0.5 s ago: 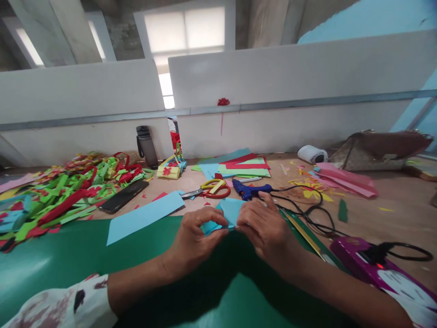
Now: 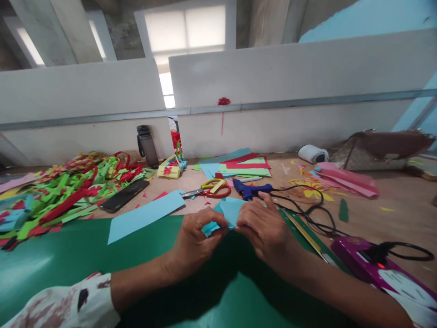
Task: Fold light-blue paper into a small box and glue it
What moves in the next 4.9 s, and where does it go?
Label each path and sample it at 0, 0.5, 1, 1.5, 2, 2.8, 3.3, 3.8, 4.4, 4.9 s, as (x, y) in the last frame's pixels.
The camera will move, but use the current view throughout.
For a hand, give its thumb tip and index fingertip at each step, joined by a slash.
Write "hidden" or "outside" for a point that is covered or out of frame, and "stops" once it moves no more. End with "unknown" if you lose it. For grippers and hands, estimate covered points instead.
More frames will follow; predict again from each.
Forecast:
left hand: (225, 227)/(228, 230) (224, 227)/(226, 223) (225, 227)/(229, 225) (224, 224)/(223, 228) (222, 230)/(228, 234) (225, 242)/(232, 243) (228, 244)/(237, 246) (229, 242)/(238, 242) (227, 241)/(232, 246) (230, 243)/(234, 247)
right hand: (241, 220)/(241, 232) (238, 224)/(237, 231) (238, 226)/(239, 235) (242, 223)/(241, 235) (241, 225)/(240, 236) (236, 223)/(229, 202) (241, 222)/(234, 214) (242, 221)/(242, 226) (237, 229)/(230, 215) (235, 231)/(226, 217)

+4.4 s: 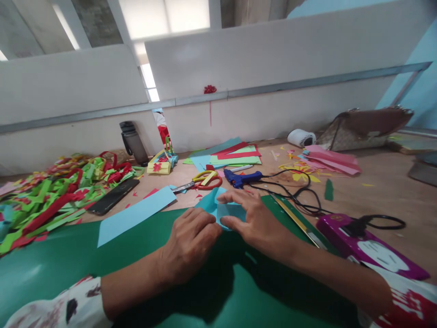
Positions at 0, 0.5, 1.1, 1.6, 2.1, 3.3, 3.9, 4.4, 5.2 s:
folded light-blue paper: (218, 209) (218, 208) (220, 207) (215, 201) (215, 206) (220, 210) (219, 202) (224, 214) (230, 225)
left hand: (216, 231)/(220, 235) (218, 232)/(222, 236) (220, 231)/(225, 239) (217, 213)/(216, 219) (217, 211)/(218, 208) (222, 222)/(220, 217) (223, 214)/(224, 217) (224, 217)/(224, 220) (224, 230)/(222, 240)
right hand: (225, 218)/(218, 205) (224, 221)/(215, 208) (224, 216)/(217, 203) (227, 209)/(224, 214) (225, 211)/(221, 217) (232, 203)/(231, 213) (229, 207)/(228, 215) (232, 197)/(224, 195) (231, 218)/(227, 213)

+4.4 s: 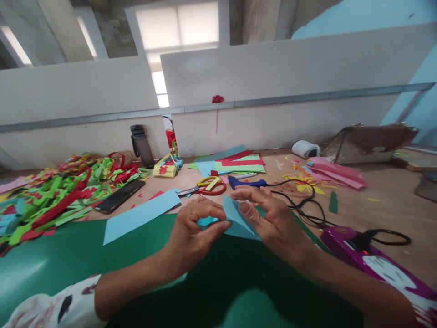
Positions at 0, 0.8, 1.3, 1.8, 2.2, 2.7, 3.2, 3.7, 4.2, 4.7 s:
folded light-blue paper: (231, 219) (235, 230) (238, 232) (237, 232) (236, 232) (235, 232) (234, 217) (224, 219) (224, 216) (226, 219)
left hand: (230, 221)/(230, 225) (229, 234)/(227, 244) (236, 236)/(231, 247) (236, 236)/(231, 244) (233, 240)/(237, 237) (224, 229)/(229, 238) (222, 224)/(229, 230) (214, 225)/(225, 231) (217, 221)/(225, 227) (226, 222)/(231, 230)
right hand: (238, 203)/(230, 200) (237, 223)/(233, 218) (240, 231)/(228, 213) (237, 227)/(227, 210) (236, 227)/(227, 209) (235, 227)/(226, 209) (240, 207)/(243, 209) (238, 218)/(238, 232) (241, 215)/(238, 229) (233, 220)/(237, 228)

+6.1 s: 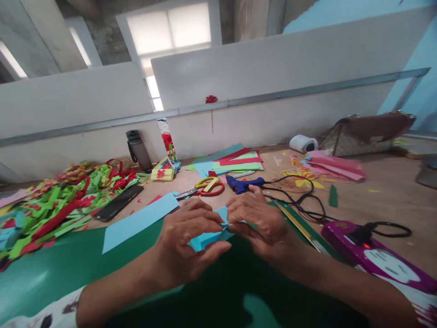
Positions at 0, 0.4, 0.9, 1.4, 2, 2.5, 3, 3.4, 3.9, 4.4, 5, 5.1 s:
folded light-blue paper: (217, 231) (219, 226) (221, 226) (222, 227) (221, 225) (223, 228) (223, 225) (221, 221) (221, 221) (222, 223) (219, 230) (220, 228)
left hand: (229, 245)/(228, 236) (217, 231)/(224, 242) (221, 225)/(225, 238) (222, 226)/(225, 237) (222, 226)/(224, 235) (224, 232)/(228, 239) (223, 232)/(227, 241) (223, 231)/(229, 240) (223, 230)/(227, 240) (223, 229)/(228, 237) (221, 223)/(222, 232) (220, 224)/(221, 233)
right hand: (230, 223)/(230, 230) (231, 223)/(232, 233) (232, 222)/(230, 230) (232, 224)/(229, 232) (234, 224)/(228, 230) (235, 226)/(227, 232) (235, 228)/(228, 239) (238, 229)/(227, 239) (238, 228)/(228, 241) (237, 229)/(228, 241) (228, 225)/(230, 222) (227, 224)/(230, 228)

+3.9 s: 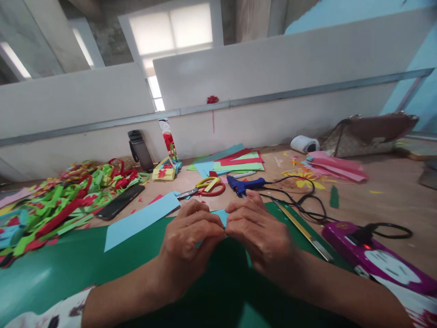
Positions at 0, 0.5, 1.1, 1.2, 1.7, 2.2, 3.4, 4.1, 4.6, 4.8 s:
folded light-blue paper: (221, 220) (223, 223) (219, 229) (220, 227) (222, 229) (222, 233) (219, 263) (207, 274) stops
left hand: (223, 230)/(227, 239) (224, 228)/(228, 237) (222, 222)/(223, 231) (221, 223)/(222, 232) (223, 225)/(222, 236) (217, 219)/(220, 230) (204, 213)/(209, 221) (217, 225)/(222, 230) (220, 227)/(227, 227) (220, 225)/(226, 227)
right hand: (239, 227)/(228, 240) (237, 228)/(229, 240) (229, 224)/(230, 222) (228, 224)/(230, 227) (226, 227)/(233, 235) (227, 223)/(229, 231) (227, 217)/(225, 220) (229, 223)/(222, 230) (227, 223)/(226, 234) (227, 224)/(226, 235)

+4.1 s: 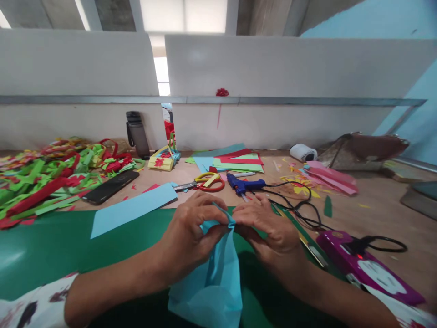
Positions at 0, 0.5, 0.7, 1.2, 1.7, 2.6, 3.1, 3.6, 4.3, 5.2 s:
folded light-blue paper: (213, 274) (211, 272) (209, 272) (208, 274) (210, 274) (201, 263) (202, 260) (209, 259) (213, 257) (216, 263)
right hand: (237, 222)/(231, 229) (234, 222)/(234, 233) (235, 223)/(233, 235) (233, 225)/(232, 234) (236, 222)/(231, 231) (231, 227)/(229, 228) (231, 232)/(231, 237) (235, 222)/(236, 231) (233, 229)/(233, 231) (234, 231)/(233, 233)

